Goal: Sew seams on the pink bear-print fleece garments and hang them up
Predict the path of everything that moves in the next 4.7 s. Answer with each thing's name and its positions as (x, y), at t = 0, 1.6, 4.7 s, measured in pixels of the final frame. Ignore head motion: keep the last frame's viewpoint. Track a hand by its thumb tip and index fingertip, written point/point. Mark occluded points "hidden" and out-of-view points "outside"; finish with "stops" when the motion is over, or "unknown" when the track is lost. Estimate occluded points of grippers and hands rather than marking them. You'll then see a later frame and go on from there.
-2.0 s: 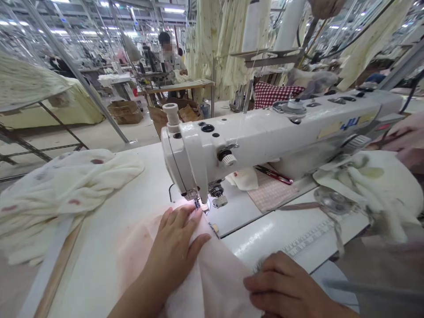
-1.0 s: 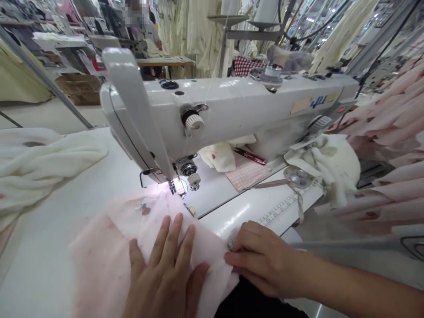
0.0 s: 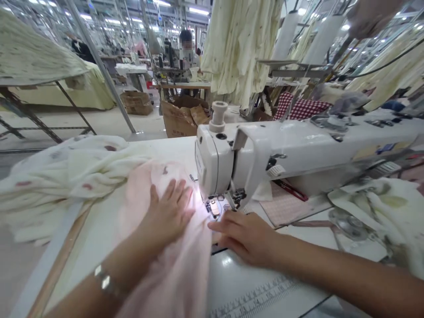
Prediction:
pink bear-print fleece garment: (169, 247) hidden (189, 270)

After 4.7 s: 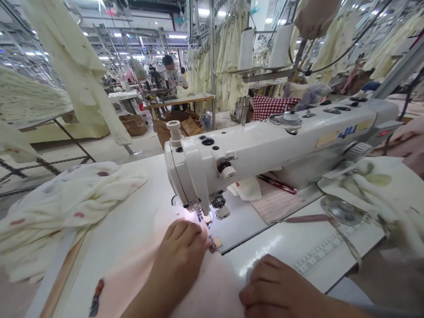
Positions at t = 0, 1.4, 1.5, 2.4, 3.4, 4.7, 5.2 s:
pink bear-print fleece garment: (179, 283) (158, 284) (156, 273) (143, 252) outside hidden hidden
left hand: (206, 238)/(210, 232) outside/(235, 311) outside/(227, 296) (201, 239)/(205, 236) (209, 287)/(205, 275) unknown
right hand: (253, 310)/outside outside/(247, 315) (241, 305)/(236, 298) (211, 240)/(207, 233) outside outside unknown

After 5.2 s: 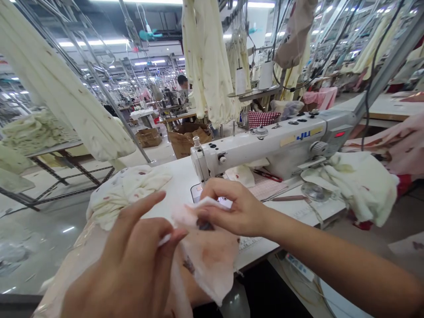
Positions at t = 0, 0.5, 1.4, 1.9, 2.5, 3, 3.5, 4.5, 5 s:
pink bear-print fleece garment: (199, 265) (175, 246) (184, 252) (184, 254) (188, 255) (177, 247) (178, 225) (173, 214) (176, 235)
left hand: (178, 236)/(177, 229) (170, 169)/(165, 168) (207, 211)/(207, 217) (206, 211)/(206, 216) (207, 209)/(206, 215) (209, 223)/(214, 218) (213, 212)/(215, 203) (199, 192)/(202, 192) (198, 226)/(201, 212)
right hand: (199, 212)/(209, 211) (218, 264)/(213, 216) (225, 257)/(217, 253) (218, 237)/(216, 232) (234, 252)/(223, 258) (227, 243)/(225, 247) (224, 224)/(222, 228) (215, 209)/(210, 207) (149, 235)/(146, 217)

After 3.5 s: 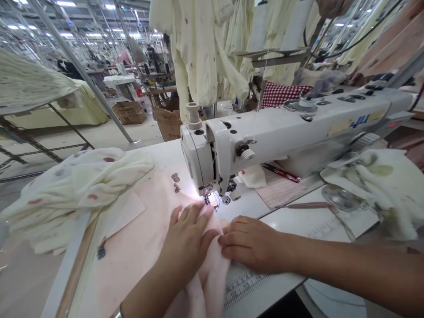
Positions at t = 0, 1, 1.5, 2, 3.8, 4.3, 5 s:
pink bear-print fleece garment: (156, 252) (149, 229) (154, 261) (133, 262) (133, 248) (132, 233) (191, 271)
left hand: (210, 226)/(214, 210) (191, 192)/(194, 192) (188, 242)/(193, 223) (131, 304)/(135, 264) (204, 223)/(211, 214) (193, 217)/(201, 208) (209, 233)/(214, 220)
right hand: (229, 250)/(224, 253) (212, 220)/(206, 215) (107, 266)/(106, 232) outside/(234, 307) (218, 189)/(220, 186) unknown

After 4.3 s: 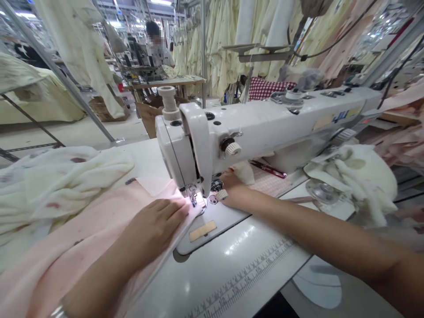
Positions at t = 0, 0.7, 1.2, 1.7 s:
pink bear-print fleece garment: (99, 247) (175, 284) (177, 277) (182, 268)
left hand: (177, 221)/(186, 210) (195, 238)/(200, 222) (199, 237)/(202, 218) (201, 232)/(202, 215)

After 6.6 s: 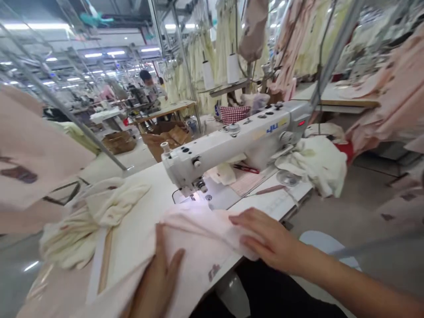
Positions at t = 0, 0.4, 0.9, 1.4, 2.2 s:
pink bear-print fleece garment: (192, 256) (176, 271) (203, 254) (168, 224) (161, 270)
left hand: (176, 251)/(164, 228) (150, 242)/(150, 232) (159, 221)/(161, 224) (113, 216)/(132, 209) (192, 260)/(181, 221)
right hand: (242, 234)/(229, 216) (246, 231)/(240, 233) (265, 226)/(244, 215) (268, 232)/(250, 216) (240, 269)/(225, 255)

